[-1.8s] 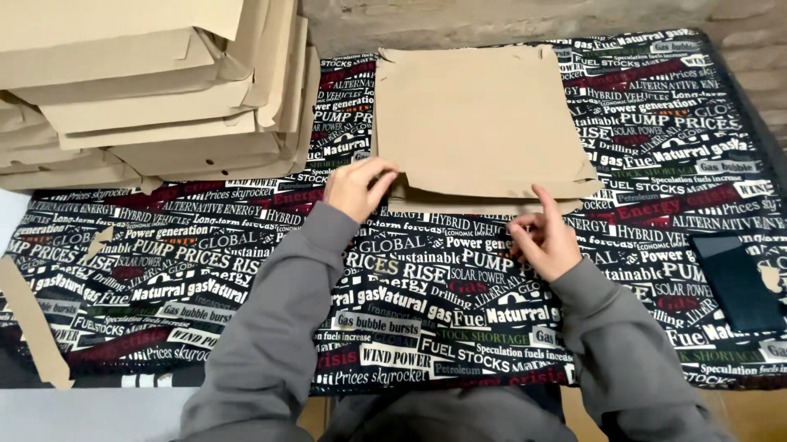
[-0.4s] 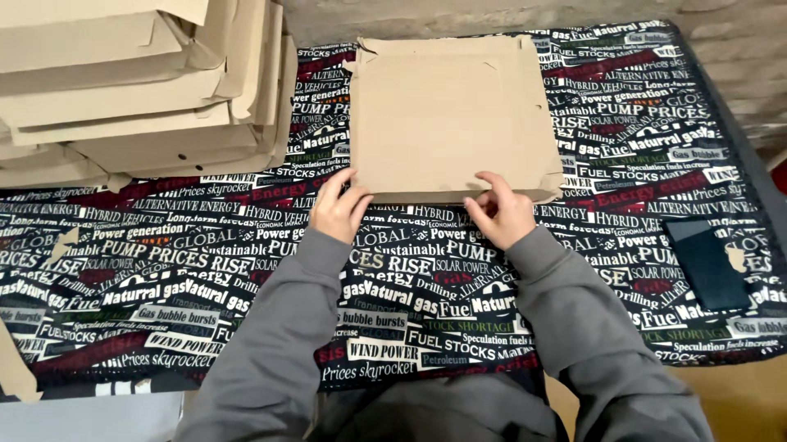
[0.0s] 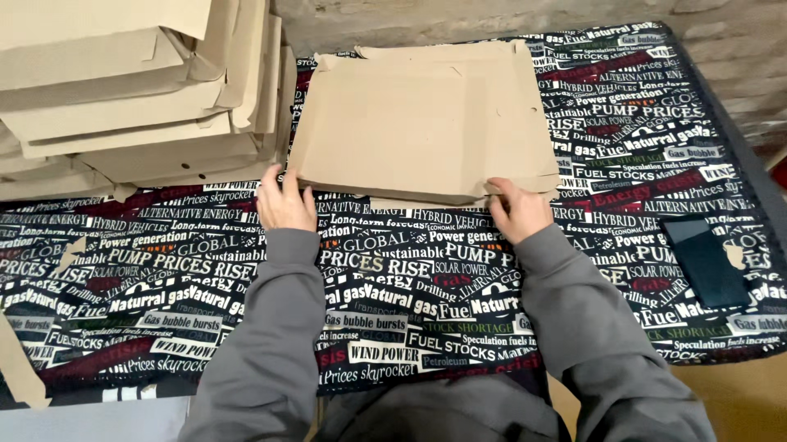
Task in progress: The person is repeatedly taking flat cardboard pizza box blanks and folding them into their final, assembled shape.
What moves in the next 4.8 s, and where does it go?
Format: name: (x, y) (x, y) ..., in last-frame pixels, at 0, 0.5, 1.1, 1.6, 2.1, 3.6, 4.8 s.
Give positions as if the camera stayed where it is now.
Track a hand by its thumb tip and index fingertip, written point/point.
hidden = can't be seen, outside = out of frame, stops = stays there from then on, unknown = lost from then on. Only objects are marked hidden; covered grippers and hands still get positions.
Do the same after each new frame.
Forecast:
brown cardboard pizza box lid: (393, 130) (403, 131) (414, 146) (416, 147) (416, 146) (442, 227) (434, 264)
left hand: (310, 189)/(300, 176) (375, 208)/(353, 183) (438, 251)/(422, 237) (431, 241)/(418, 242) (432, 240)/(421, 221) (328, 192)/(323, 183) (361, 223)/(369, 186)
right hand: (494, 199)/(490, 181) (473, 203)/(471, 199) (438, 227)/(439, 223) (440, 223)/(440, 221) (434, 231)/(425, 215) (516, 212)/(540, 231) (384, 153)/(379, 152)

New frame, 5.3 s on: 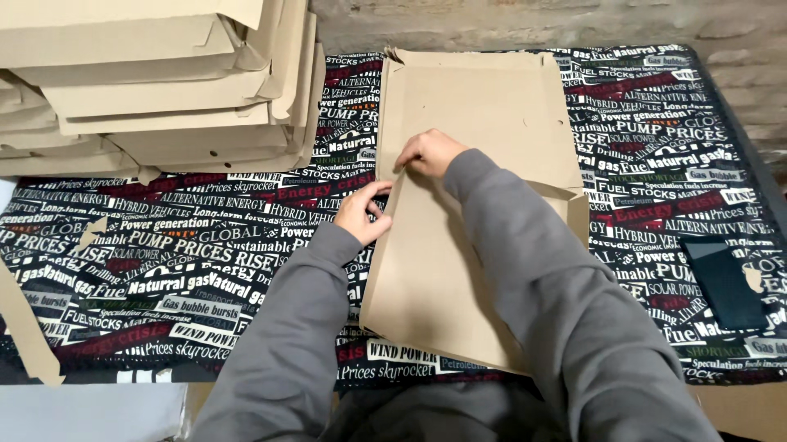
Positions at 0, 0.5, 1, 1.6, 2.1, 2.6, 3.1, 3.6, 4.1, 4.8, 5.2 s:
brown cardboard pizza box lid: (455, 270) (457, 270) (480, 271) (486, 271) (493, 252) (487, 225) (287, 47) outside outside stops
brown cardboard pizza box base with vent hole: (477, 120) (477, 120) (477, 120) (477, 120) (477, 120) (477, 120) (477, 120) (477, 120) (477, 120) (477, 120) (505, 131)
left hand: (383, 218)/(393, 184) (384, 216)/(391, 184) (396, 212)/(393, 186) (383, 306)/(366, 279) (378, 314)/(369, 272) (334, 299)/(323, 253) (30, 205)/(66, 143) outside (368, 169)/(360, 157) (388, 184)/(376, 191) (386, 177)/(390, 181)
right hand: (407, 165)/(395, 166) (427, 153)/(410, 139) (591, 197)/(590, 177) (562, 328)/(582, 336) (589, 305)/(587, 278) (603, 316)/(593, 267) (553, 309)/(547, 278) (548, 309)/(542, 281) (544, 312)/(538, 285) stops

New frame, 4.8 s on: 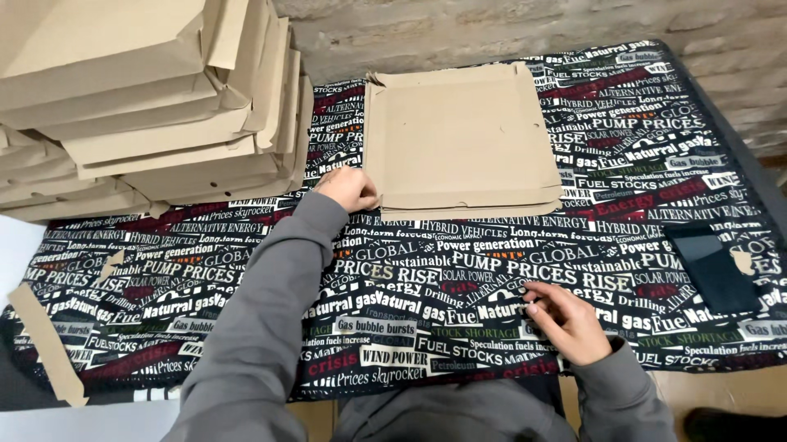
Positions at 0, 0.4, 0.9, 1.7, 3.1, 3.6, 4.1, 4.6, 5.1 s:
brown cardboard pizza box base with vent hole: (459, 138) (458, 138) (458, 135) (502, 219) (490, 178) (489, 182) (485, 185) (462, 270) (465, 295)
left hand: (375, 198)/(364, 205) (372, 191)/(376, 195) (377, 181)/(371, 191) (465, 337)/(469, 303) (416, 256)/(413, 255) (423, 256)/(418, 253) (403, 258)/(398, 255) (353, 362)/(351, 350) (358, 378)/(358, 372)
right hand: (532, 310)/(526, 285) (532, 309)/(526, 286) (532, 309)/(526, 285) (558, 285)/(559, 251) (477, 250)/(474, 246) (469, 258)/(465, 253) (485, 250)/(482, 232) (563, 184)/(558, 184) (559, 202)/(557, 190)

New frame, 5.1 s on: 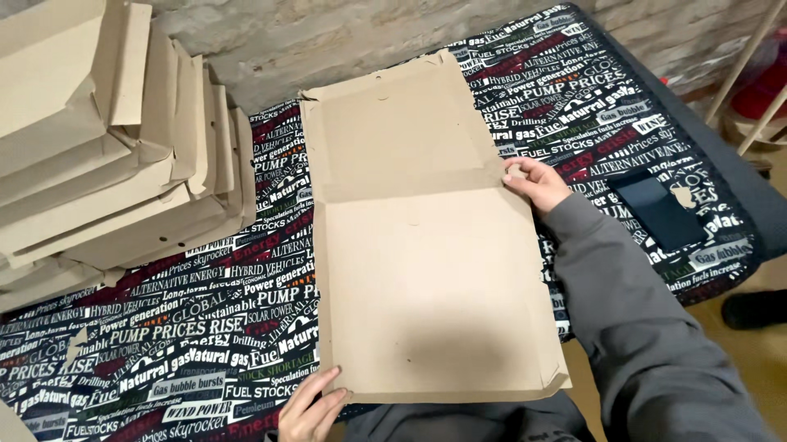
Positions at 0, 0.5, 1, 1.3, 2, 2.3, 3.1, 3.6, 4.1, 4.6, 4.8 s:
brown cardboard pizza box base with vent hole: (433, 290) (433, 288) (435, 291) (435, 291) (437, 293) (435, 289) (401, 218) stops
left hand: (347, 398)/(344, 392) (349, 396)/(344, 390) (351, 399)/(348, 393) (352, 399)/(348, 394) (355, 399)/(351, 394) (355, 400)/(350, 392) (343, 317)/(338, 303) (340, 389)/(302, 343) (289, 414)/(282, 406) (292, 407)/(276, 401) (288, 412)/(276, 402)
right hand: (505, 177)/(501, 166) (499, 173)/(485, 182) (495, 177)/(481, 175) (503, 166)/(497, 186) (488, 178)/(499, 187) (502, 162)/(492, 174) (614, 209)/(662, 186) (635, 225)/(668, 192) (634, 231)/(677, 186) (664, 254)/(698, 229) (670, 253)/(692, 244)

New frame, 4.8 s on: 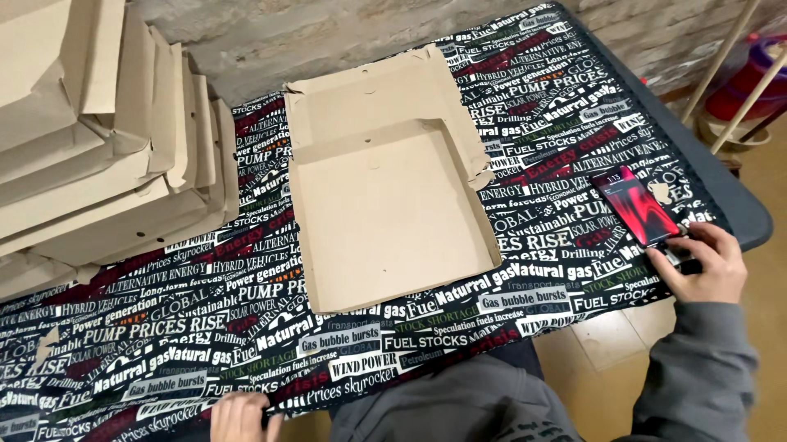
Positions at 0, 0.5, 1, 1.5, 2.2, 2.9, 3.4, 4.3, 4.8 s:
brown cardboard pizza box lid: (39, 68) (39, 68) (39, 68) (39, 68) outside (119, 111) (263, 108) (399, 200) (394, 208)
left hand: (275, 412)/(264, 402) (279, 428)/(265, 409) (290, 434)/(281, 426) (288, 433)/(269, 424) outside unknown
right hand: (652, 249)/(672, 240) (638, 240)/(659, 222) (644, 238)/(688, 209) (649, 238)/(697, 204) (585, 249)/(598, 219) (558, 253)/(562, 228) (534, 231)/(516, 181) (501, 214)/(501, 199) (481, 213)/(485, 203)

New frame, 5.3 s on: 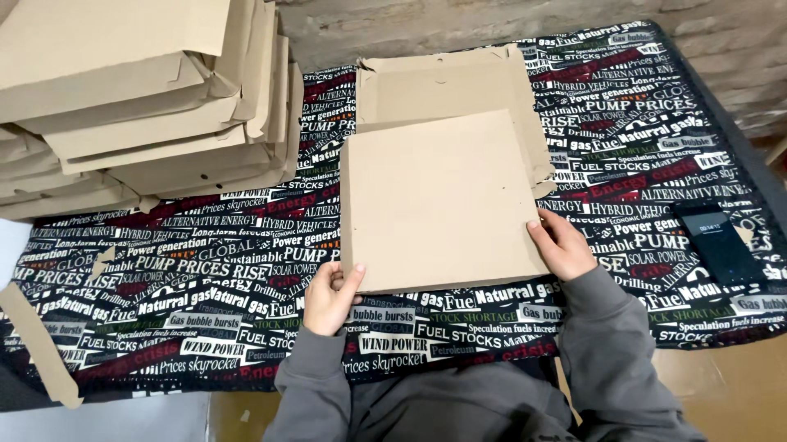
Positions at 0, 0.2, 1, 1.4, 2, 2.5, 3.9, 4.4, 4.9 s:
brown cardboard pizza box lid: (443, 200) (438, 201) (444, 231) (444, 253) (440, 243) (440, 244) (441, 261) (442, 264) (440, 267)
brown cardboard pizza box base with vent hole: (452, 215) (452, 215) (452, 215) (452, 215) (406, 145) hidden hidden hidden hidden
left hand: (363, 269)/(351, 271) (357, 271)/(347, 273) (368, 299)/(356, 279) (354, 240)/(332, 236) (349, 181)/(336, 187) (335, 176)/(333, 179) (335, 177)/(336, 180) (342, 178)/(351, 176) (345, 181)/(352, 182)
right hand: (530, 223)/(534, 211) (531, 223)/(536, 211) (531, 245)/(533, 230) (528, 223)/(540, 202) (489, 155)/(500, 166) (498, 149)/(498, 158) (502, 150)/(495, 140) (501, 147)/(493, 149) (501, 152)/(490, 151)

